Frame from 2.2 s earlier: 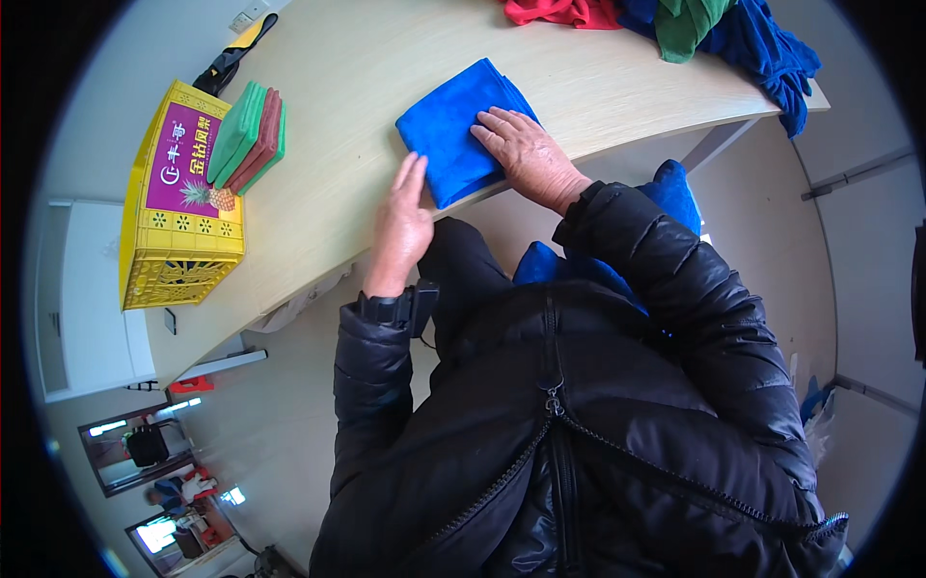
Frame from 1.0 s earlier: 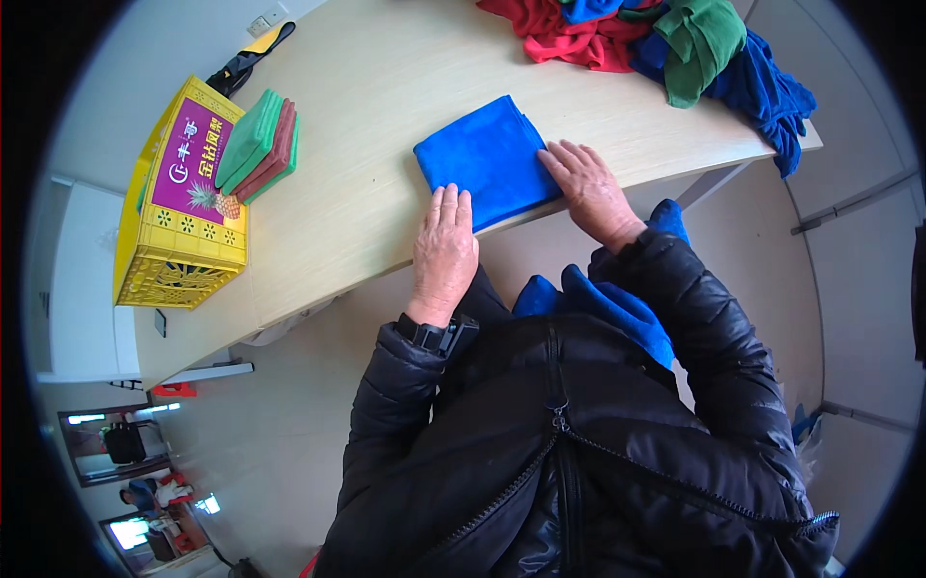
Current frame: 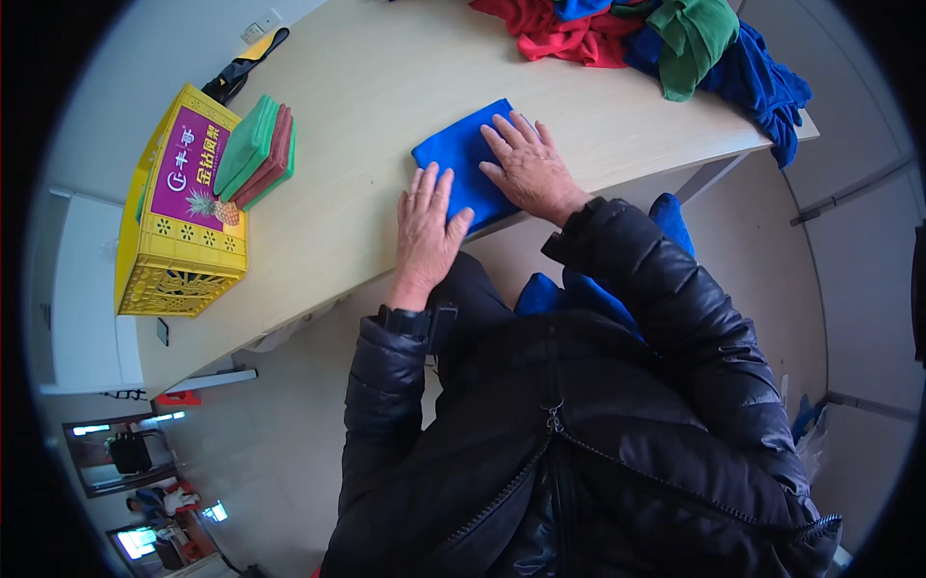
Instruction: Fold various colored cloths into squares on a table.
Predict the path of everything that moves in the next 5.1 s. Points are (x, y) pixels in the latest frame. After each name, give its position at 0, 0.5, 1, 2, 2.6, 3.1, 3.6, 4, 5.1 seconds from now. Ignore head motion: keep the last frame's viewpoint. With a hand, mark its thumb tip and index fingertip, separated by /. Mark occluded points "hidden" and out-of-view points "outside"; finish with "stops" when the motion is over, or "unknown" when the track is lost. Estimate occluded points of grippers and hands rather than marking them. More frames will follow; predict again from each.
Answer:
left hand: (465, 208)/(444, 168) (456, 245)/(439, 211) (460, 237)/(448, 240) (465, 232)/(469, 209) (508, 210)/(509, 188) (482, 165)/(462, 133) (483, 165)/(465, 133) (487, 157)/(476, 126) (469, 165)/(449, 139)

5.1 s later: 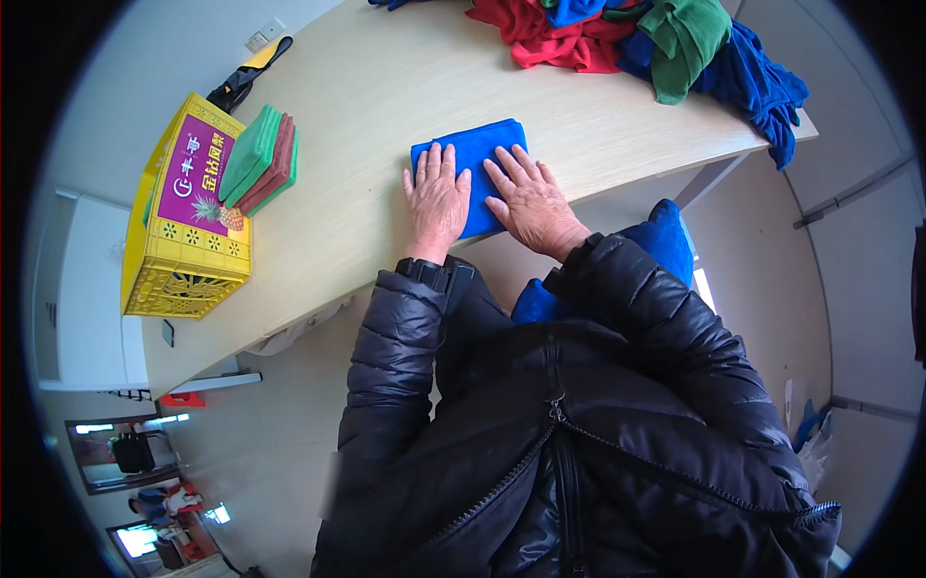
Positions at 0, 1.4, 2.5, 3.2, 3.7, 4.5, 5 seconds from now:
folded blue cloth: (475, 179) (463, 171) (453, 173) (448, 172) (450, 175) (447, 178) (460, 181)
left hand: (464, 173)/(444, 147) (427, 213)/(428, 178) (452, 208)/(432, 180) (445, 213)/(427, 185) (437, 189)/(422, 160) (467, 230)/(443, 191) (455, 243)/(434, 204)
right hand: (490, 201)/(492, 161) (487, 196)/(490, 164) (462, 196)/(457, 161) unknown

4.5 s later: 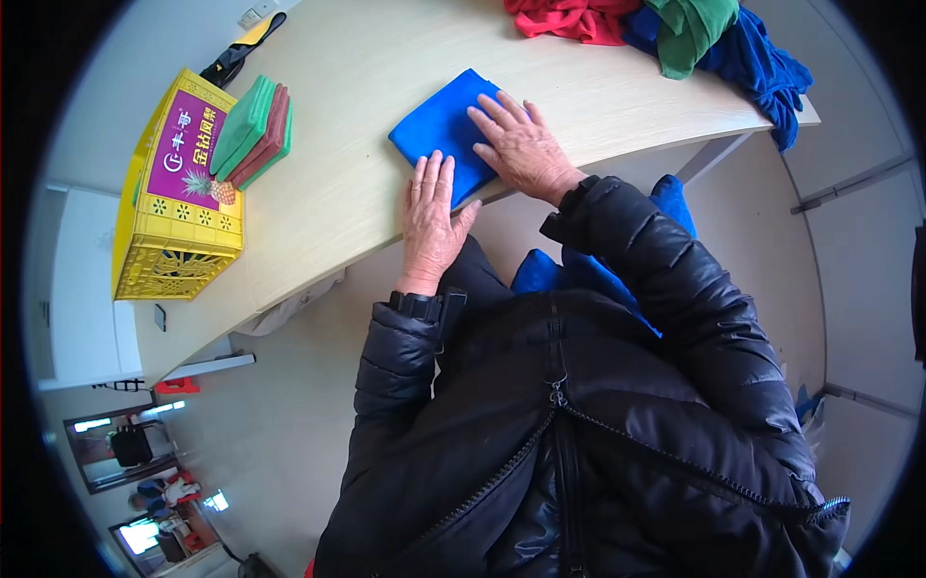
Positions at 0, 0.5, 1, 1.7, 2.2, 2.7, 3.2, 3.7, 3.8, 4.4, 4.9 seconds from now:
folded blue cloth: (453, 137) (464, 140) (466, 135) (451, 138) (441, 174) (333, 233) (204, 104) (243, 121) (208, 139) (229, 117) (229, 117)
green cloth: (693, 32) (693, 32) (693, 32) (693, 32) (693, 32) (693, 32) (693, 32) (693, 32) (693, 32) (693, 32) outside
left hand: (469, 197)/(444, 156) (457, 210)/(435, 169) (450, 207)/(437, 180) (471, 214)/(468, 174) (438, 250)/(436, 237) (307, 244)/(315, 228) (181, 124)/(189, 114) (219, 143)/(231, 133) (195, 163)/(212, 152) (410, 189)/(408, 193) (417, 187)/(415, 190)
right hand: (482, 142)/(482, 104) (509, 134)/(513, 106) (515, 138)/(520, 108) (493, 147)/(486, 117) (480, 153)/(477, 119) (492, 166)/(482, 138) (502, 167)/(495, 135) (506, 168)/(499, 136) (488, 172)/(482, 138) (635, 25)/(636, 23) outside

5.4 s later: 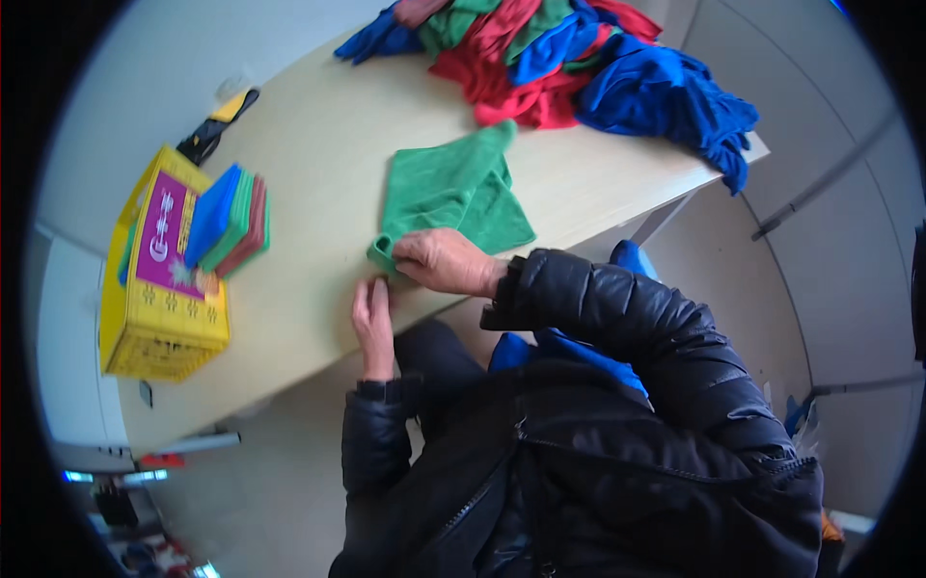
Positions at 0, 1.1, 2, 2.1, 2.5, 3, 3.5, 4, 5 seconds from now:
green cloth: (454, 195) (386, 238) (429, 230) (424, 229) (422, 230) (393, 211) (398, 198) (384, 221) (423, 278)
left hand: (380, 285)/(383, 285) (291, 232)/(297, 226) (391, 248)/(383, 246) (401, 259)/(389, 258) (406, 277)/(389, 285) (289, 217)/(277, 217) (171, 263)/(166, 252) (155, 287)/(160, 271) (401, 250)/(397, 247)
right hand: (403, 263)/(399, 253) (422, 289)/(417, 263) (506, 230)/(500, 237) (498, 244)/(495, 248) (496, 248)/(494, 253) (525, 123)/(519, 126) (646, 46)/(632, 41) (629, 39)/(612, 45) (418, 253)/(423, 249)

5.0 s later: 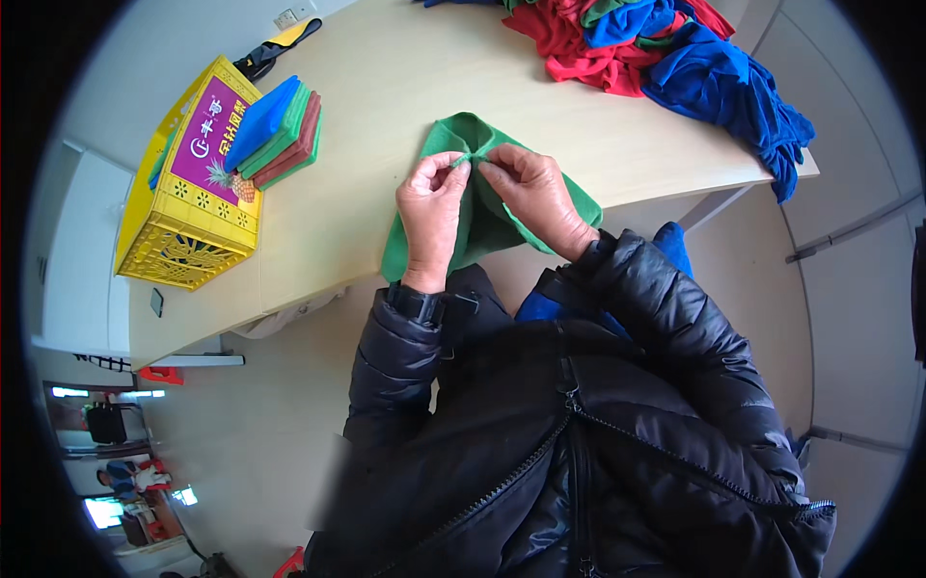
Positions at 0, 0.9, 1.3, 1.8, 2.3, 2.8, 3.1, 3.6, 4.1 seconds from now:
green cloth: (482, 195) (488, 186) (497, 189) (497, 202) (485, 96) (504, 88) (509, 90) (500, 74) (486, 87)
left hand: (465, 163)/(462, 159) (465, 173)/(475, 179) (447, 121)/(444, 116) (411, 100)/(412, 96) (279, 47)/(279, 46) (283, 75)/(287, 72) (290, 80)/(295, 75) (291, 94)/(299, 74) (266, 89)/(272, 84)
right hand: (482, 170)/(487, 168) (494, 200)/(501, 190) (494, 214)/(501, 209) (594, 183)/(589, 175) (666, 0)/outside outside outside outside outside

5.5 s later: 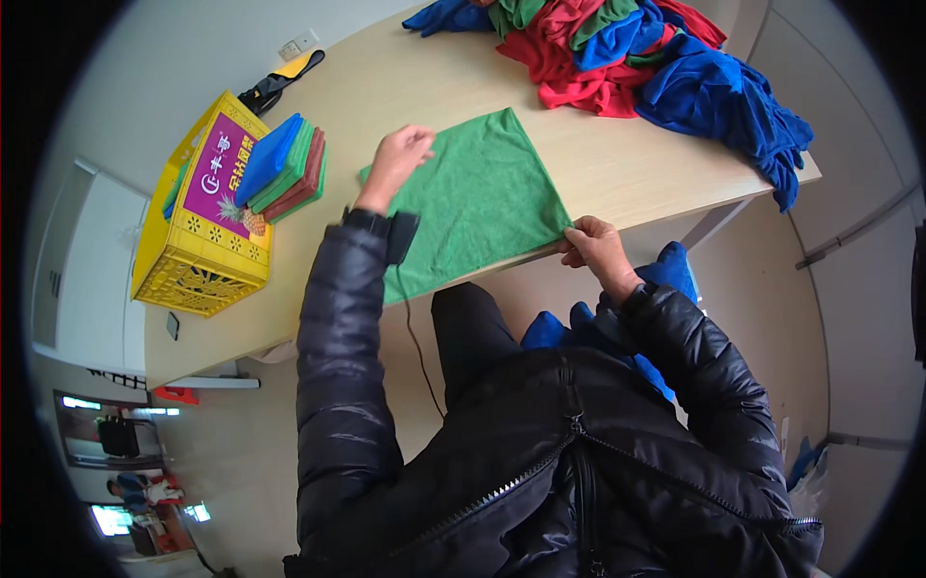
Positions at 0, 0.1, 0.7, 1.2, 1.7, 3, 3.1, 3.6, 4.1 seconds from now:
left hand: (427, 141)/(430, 138) (389, 188)/(391, 183) (395, 303)/(390, 290) (385, 282)/(383, 277) (379, 275)/(379, 267) (407, 195)/(393, 170) (423, 217)/(411, 187) (409, 276)/(393, 244) (418, 249)/(399, 220)
right hand: (565, 228)/(562, 235) (565, 229)/(562, 237) (582, 227)/(580, 238) (584, 225)/(583, 238) (583, 195)/(585, 202) (492, 175)/(494, 139) (480, 213)/(480, 174) unknown

